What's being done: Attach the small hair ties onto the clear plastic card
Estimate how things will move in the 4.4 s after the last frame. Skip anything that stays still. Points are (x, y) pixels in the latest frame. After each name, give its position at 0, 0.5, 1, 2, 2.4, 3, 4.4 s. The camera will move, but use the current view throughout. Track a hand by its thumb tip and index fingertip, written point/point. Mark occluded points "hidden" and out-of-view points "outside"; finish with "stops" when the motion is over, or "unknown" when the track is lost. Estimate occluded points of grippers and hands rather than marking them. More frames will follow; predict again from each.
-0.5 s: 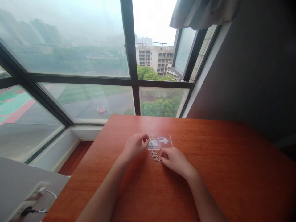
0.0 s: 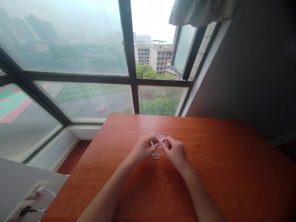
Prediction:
left hand: (158, 145)/(159, 146) (155, 142)/(156, 143) (151, 140)/(153, 141) (156, 142)/(157, 143) (158, 144)/(159, 145) (154, 142)/(156, 141) (157, 143)/(158, 145)

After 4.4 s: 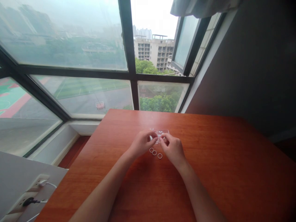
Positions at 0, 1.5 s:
left hand: (156, 139)/(157, 140) (150, 135)/(152, 135)
right hand: (161, 139)/(160, 140) (157, 152)/(157, 152)

